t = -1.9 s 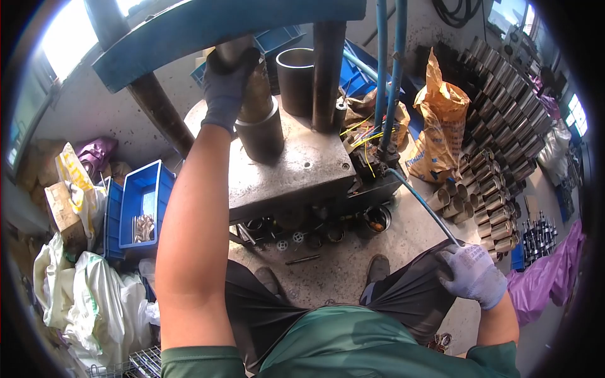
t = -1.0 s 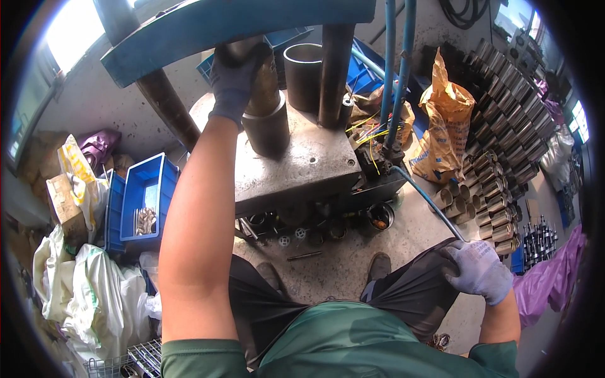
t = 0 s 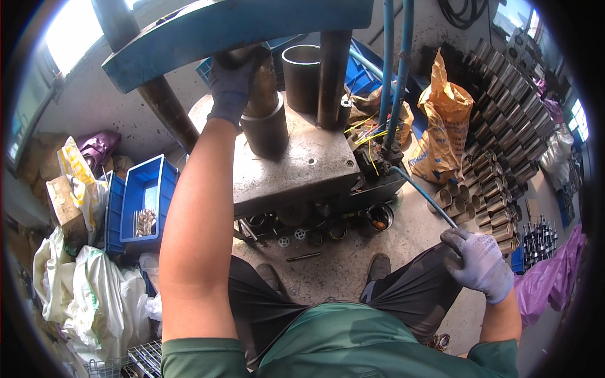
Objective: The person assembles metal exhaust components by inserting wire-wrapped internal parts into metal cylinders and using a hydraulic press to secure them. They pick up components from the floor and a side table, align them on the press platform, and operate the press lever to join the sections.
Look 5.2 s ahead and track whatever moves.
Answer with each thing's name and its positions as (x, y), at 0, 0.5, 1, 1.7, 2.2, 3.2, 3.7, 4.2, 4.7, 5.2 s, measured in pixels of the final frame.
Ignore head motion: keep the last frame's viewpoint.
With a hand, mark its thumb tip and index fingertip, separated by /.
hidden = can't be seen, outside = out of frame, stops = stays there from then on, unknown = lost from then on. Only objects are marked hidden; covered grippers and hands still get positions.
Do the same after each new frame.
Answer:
blue press lever with ball knob: (431, 202) (439, 136) (436, 131) (444, 141) (431, 193) (444, 198) stops
short thin-walled steel tube: (240, 57) (242, 53) (230, 53) (202, 106) (206, 157) (205, 166) stops
tarnished metal cylinder housing: (262, 93) (262, 93) (262, 93) (262, 93) (262, 93) (235, 65) (336, 127) (341, 178) (24, 211) hidden
left hand: (260, 50)/(232, 42) (266, 54)/(235, 43) (247, 45)/(227, 39) (200, 112)/(189, 106) (217, 149)/(198, 138) (268, 126)/(254, 118) (308, 173)/(266, 122) (323, 212)/(302, 164) unknown
right hand: (448, 263)/(447, 238) (445, 69)/(452, 46) (443, 69)/(456, 25) (465, 85)/(465, 61) (457, 227)/(460, 174) (236, 48)/(256, 19) (375, 106)/(346, 105) (375, 167)/(364, 154) (361, 169)/(357, 164) (369, 153)/(367, 167)

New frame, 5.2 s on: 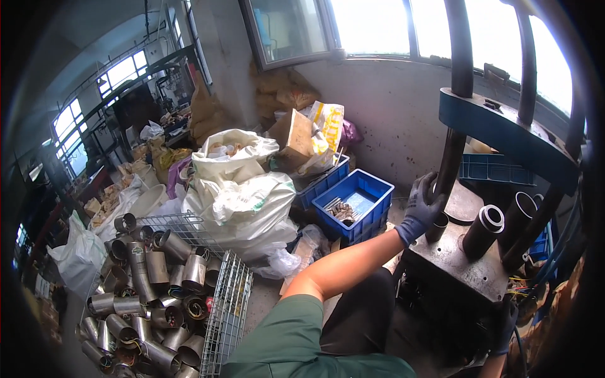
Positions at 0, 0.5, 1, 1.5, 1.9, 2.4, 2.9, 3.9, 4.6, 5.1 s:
wide thick-walled steel sleeve: (482, 234) (482, 234) (480, 234) (495, 267) (491, 272) (487, 274) (482, 234) stops
narrow thick-walled steel sleeve: (493, 216) (493, 216) (492, 220) (476, 249) (471, 253) (440, 258) (427, 254) (484, 273) (500, 266) (494, 264)
copper-wound stator with wires: hidden hidden hidden (469, 240) (465, 242) (417, 240) (407, 237) (464, 255) (465, 261) (471, 290)
left hand: (441, 199)/(433, 172) (460, 233)/(462, 231) (458, 228)/(459, 227) (474, 237)/(472, 230) (469, 249)/(467, 234) (422, 242)/(417, 230) (410, 230)/(408, 225) (462, 259)/(461, 238) (466, 252)/(468, 238) (468, 279)/(485, 262)
right hand: (509, 297)/(501, 305) (492, 268)/(500, 257) (480, 232)/(491, 217) (507, 274)/(517, 262) (504, 277)/(514, 267) (500, 276)/(500, 273) (485, 246)/(491, 228) (495, 281)/(491, 277) (502, 277)/(513, 261) (484, 290)/(466, 296)

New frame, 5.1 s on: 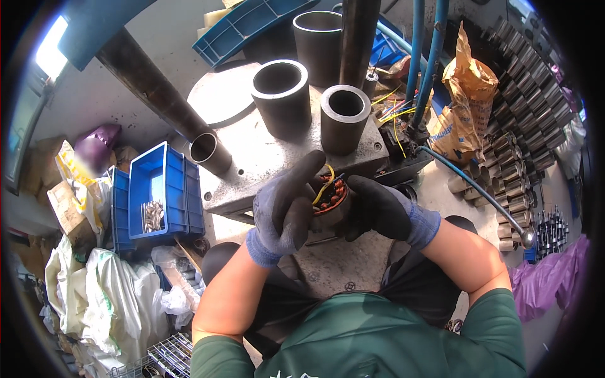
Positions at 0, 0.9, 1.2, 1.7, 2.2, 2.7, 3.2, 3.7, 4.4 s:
copper-wound stator with wires: (327, 199) (368, 214) (425, 209) (456, 272) (434, 331) hidden hidden hidden hidden
left hand: (304, 201)/(312, 153) (297, 155)/(308, 145) (329, 178)/(341, 166) (334, 206)/(338, 202) (328, 227)/(331, 219) (338, 207)/(344, 193) (176, 286)/(168, 272) (163, 377)/outside outside
right hand: (351, 177)/(332, 198) (381, 218)/(377, 206) (433, 215)/(436, 203) (454, 275)/(453, 277) (425, 325)/(428, 329) (460, 290)/(460, 289) (423, 178)/(422, 172) (380, 192)/(367, 188) (390, 206)/(381, 192)

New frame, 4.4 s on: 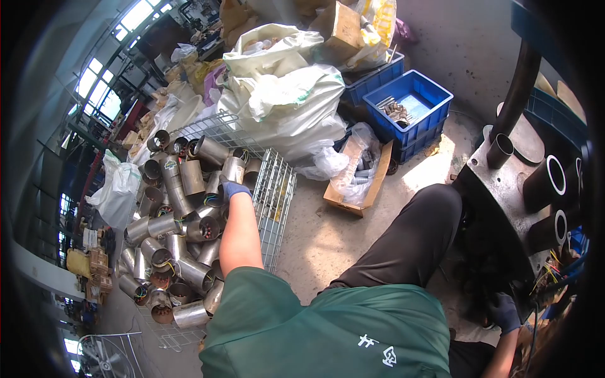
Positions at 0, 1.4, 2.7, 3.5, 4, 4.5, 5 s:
shiny steel housing with windings inside: (233, 174) (538, 266) (539, 284) (573, 178) (567, 169) stops
left hand: (227, 173)/(238, 176) (532, 248)/(540, 223) (528, 282)/(544, 231) (483, 314)/(498, 306) (478, 315)/(494, 309) (476, 311)/(494, 304) (515, 275)/(534, 252)
right hand: (492, 309)/(499, 297) (546, 298)/(538, 280) (558, 298)/(558, 272) unknown

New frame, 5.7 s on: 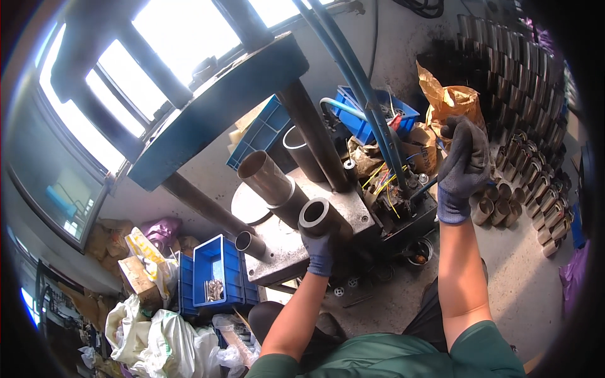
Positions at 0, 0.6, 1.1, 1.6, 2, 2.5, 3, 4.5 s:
blue press lever with ball knob: (433, 180) (427, 187) (430, 182) (432, 187) (437, 189) (445, 207) (452, 224) (451, 238)
short thin-walled steel tube: (251, 245) (251, 245) (251, 245) (251, 245) (249, 240) (248, 235) (225, 134) (229, 131)
narrow thick-walled steel sleeve: (324, 221) (227, 180) (240, 143) (245, 154) (246, 169) stops
left hand: (334, 223)/(313, 212) (228, 181)/(207, 170) (246, 134)/(219, 133) (264, 154)/(234, 149) (258, 207)/(223, 204) (263, 230)/(246, 225) (242, 130)/(223, 128) (251, 130)/(229, 134)
right hand: (462, 127)/(459, 120) (466, 138)/(457, 121) (468, 135)/(462, 120) (464, 138)/(465, 126) (451, 147)/(458, 111) (465, 221)/(458, 190) (468, 291)/(474, 267) (461, 299)/(466, 290)

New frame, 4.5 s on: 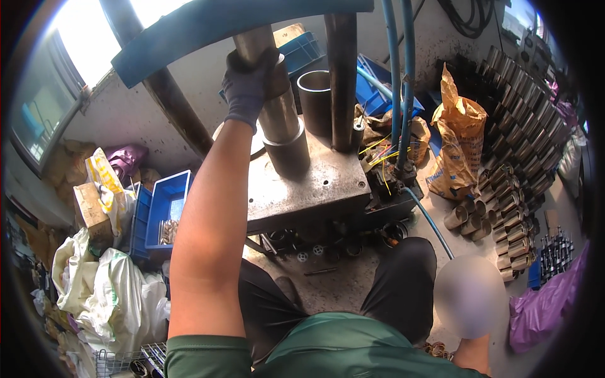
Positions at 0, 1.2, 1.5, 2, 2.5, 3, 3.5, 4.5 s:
blue press lever with ball knob: (435, 229) (434, 227) (434, 227) (433, 226) (446, 175) (441, 230) (438, 219) (438, 220)
short thin-walled steel tube: (254, 45) (259, 64) (260, 69) (261, 77) (263, 77) (262, 78) (262, 80) (262, 88)
left hand: (278, 52)/(245, 53) (282, 68)/(251, 69) (282, 72)/(252, 71) (284, 80)/(254, 77) stops
right hand: (444, 288)/(449, 280) (462, 289)/(469, 272) (462, 287)/(468, 269) (459, 292)/(464, 272) (471, 138)/(468, 107) (447, 291)/(452, 278) (450, 282)/(452, 263) (457, 286)/(455, 260)

